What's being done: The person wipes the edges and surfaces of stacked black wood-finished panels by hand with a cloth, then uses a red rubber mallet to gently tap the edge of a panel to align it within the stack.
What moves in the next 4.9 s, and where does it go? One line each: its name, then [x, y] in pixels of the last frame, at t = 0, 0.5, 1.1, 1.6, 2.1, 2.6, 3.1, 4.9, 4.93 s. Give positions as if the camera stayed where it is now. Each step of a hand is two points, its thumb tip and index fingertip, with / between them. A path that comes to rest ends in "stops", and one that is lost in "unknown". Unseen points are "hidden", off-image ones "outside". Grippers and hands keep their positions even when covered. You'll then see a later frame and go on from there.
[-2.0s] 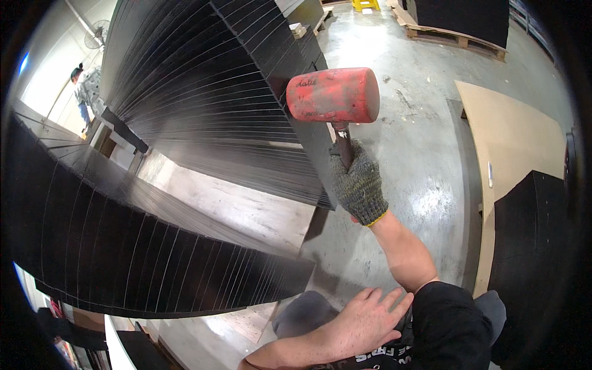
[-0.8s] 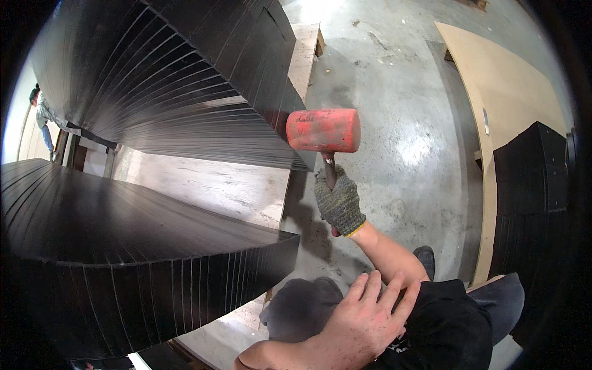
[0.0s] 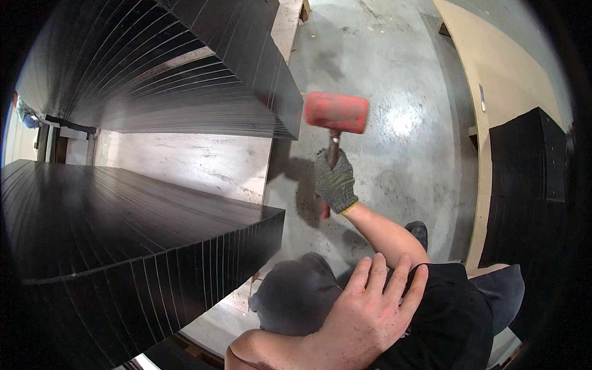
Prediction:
red rubber mallet: [336, 118] [324, 132] [323, 165] [297, 162] [296, 161] [290, 175] [291, 175] [276, 177] [274, 178]
left hand: [411, 316]/[427, 270] [410, 307]/[424, 268] [409, 304]/[419, 266] [408, 302]/[416, 265] [409, 303]/[417, 265] [407, 302]/[416, 266] [407, 306]/[416, 269] [405, 305]/[414, 275] [406, 305]/[415, 275]
right hand: [316, 156]/[320, 156] [313, 166]/[318, 165] [333, 175]/[330, 157] [317, 173]/[325, 162] [323, 177]/[324, 168] [313, 182]/[319, 169] [314, 181]/[321, 170] [302, 185]/[309, 171] [301, 185]/[309, 172]

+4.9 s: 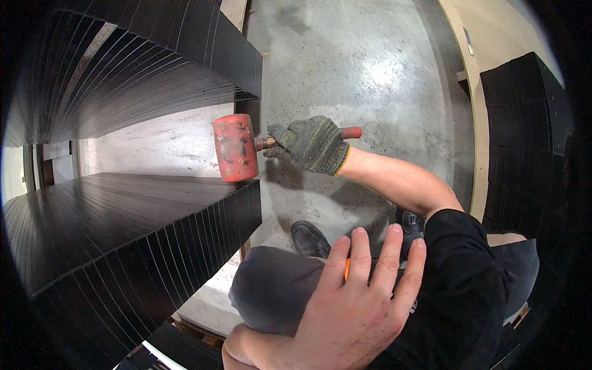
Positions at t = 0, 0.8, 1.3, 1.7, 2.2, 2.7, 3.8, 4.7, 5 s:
red rubber mallet: [243, 146] [240, 135] [251, 145] [253, 150] [262, 138] [264, 132] [270, 60] [255, 45] [194, 144]
left hand: [406, 286]/[415, 246] [403, 286]/[414, 246] [410, 287]/[424, 245] [408, 287]/[423, 245] [410, 287]/[423, 243] [407, 286]/[420, 241] [411, 294]/[428, 242] stops
right hand: [274, 150]/[281, 133] [269, 143]/[280, 130] [281, 152]/[287, 138] [284, 149]/[292, 138] [286, 140]/[297, 132] [288, 144]/[296, 132] [262, 103]/[266, 109] [248, 103]/[252, 103] [238, 152]/[237, 124]

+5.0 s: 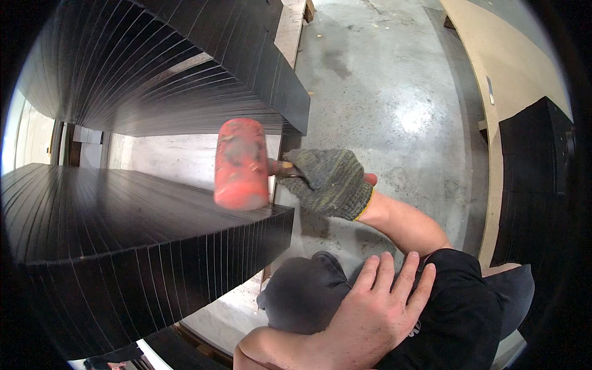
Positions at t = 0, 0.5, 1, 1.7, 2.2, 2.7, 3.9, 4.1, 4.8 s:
red rubber mallet: [250, 165] [242, 150] [251, 150] [266, 142] [267, 167] [284, 167] [293, 159] [295, 155] [299, 176]
left hand: [419, 306]/[435, 265] [416, 318]/[430, 272] [410, 308]/[424, 269] [414, 310]/[428, 271] [416, 313]/[429, 270] [418, 313]/[432, 272] [419, 312]/[431, 272] [418, 309]/[431, 270] [416, 305]/[430, 269]
right hand: [287, 179]/[290, 155] [277, 175]/[281, 155] [283, 175]/[289, 144] [290, 172]/[296, 146] [295, 183]/[297, 159] [308, 176]/[312, 157] [315, 177]/[317, 158] [317, 174]/[320, 156] [322, 184]/[323, 167]

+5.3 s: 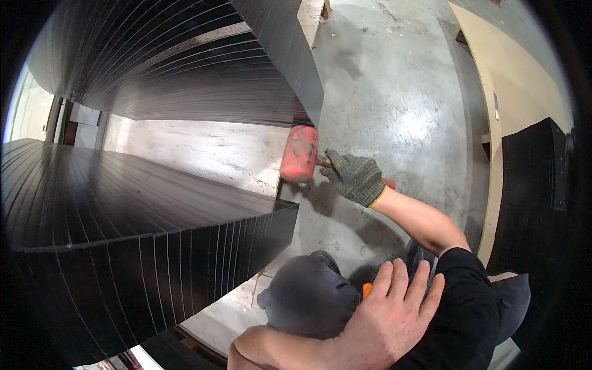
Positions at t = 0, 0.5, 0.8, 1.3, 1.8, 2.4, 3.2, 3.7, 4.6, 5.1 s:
red rubber mallet: [305, 155] [306, 174] [302, 166] [305, 169] [307, 168] [304, 168] [309, 155] [331, 163] [353, 137] [348, 135]
right hand: [325, 174]/[329, 161] [328, 182]/[331, 169] [326, 177]/[327, 163] [328, 178]/[331, 164] [330, 177]/[334, 165] [329, 177]/[333, 162] [329, 173]/[332, 158] [338, 180]/[337, 178] [326, 157]/[328, 163] [331, 164]/[334, 163]

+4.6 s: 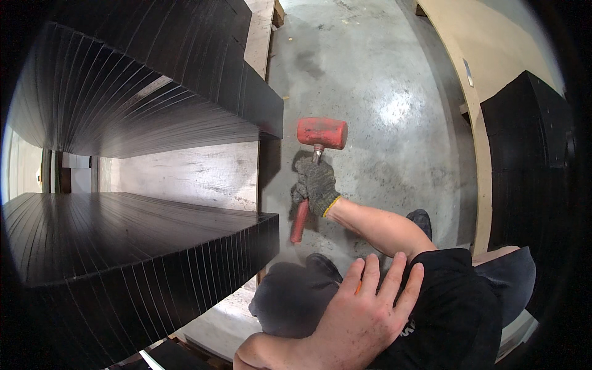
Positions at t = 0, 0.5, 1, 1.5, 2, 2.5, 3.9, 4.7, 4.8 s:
red rubber mallet: [321, 139] [315, 138] [283, 176] [285, 175] [285, 168] [288, 168] [281, 161] [273, 159] [274, 166]
left hand: [407, 315]/[422, 265] [413, 311]/[424, 265] [409, 304]/[417, 267] [405, 303]/[413, 266] [401, 306]/[412, 266] [406, 305]/[416, 266] stops
right hand: [298, 164]/[301, 170] [303, 170]/[307, 168] [308, 179]/[310, 168] [311, 177]/[310, 165] [311, 172]/[312, 163] [311, 173]/[316, 165] [305, 168]/[306, 159] [298, 168]/[296, 154] [297, 169]/[295, 155]

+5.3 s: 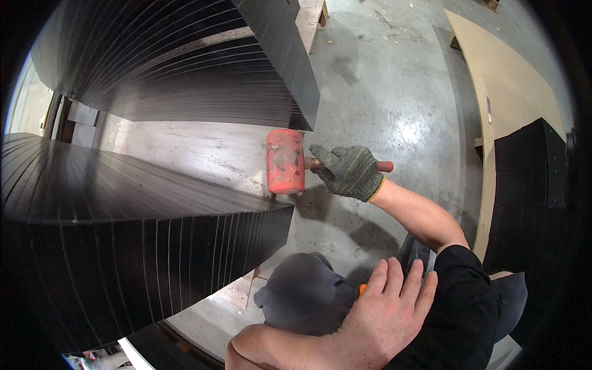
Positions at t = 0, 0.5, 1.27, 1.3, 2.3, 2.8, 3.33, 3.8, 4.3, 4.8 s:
red rubber mallet: [292, 162] [291, 152] [298, 156] [298, 159] [310, 162] [363, 143] [358, 135] [331, 101] [426, 49] [499, 92]
left hand: [420, 307]/[433, 270] [419, 310]/[432, 268] [414, 308]/[429, 270] [410, 307]/[427, 271] [420, 313]/[436, 271] [417, 306]/[432, 268] [422, 313]/[438, 272] [418, 308]/[434, 267] [417, 319]/[446, 267] [416, 294]/[438, 240]
right hand: [319, 166]/[319, 153] [316, 161]/[316, 144] [323, 168]/[326, 157] [323, 168]/[326, 158] [337, 172]/[339, 167] [375, 157]/[382, 157] [362, 149]/[366, 145] [319, 131]/[316, 130] [432, 68]/[435, 67] [495, 102]/[506, 95]

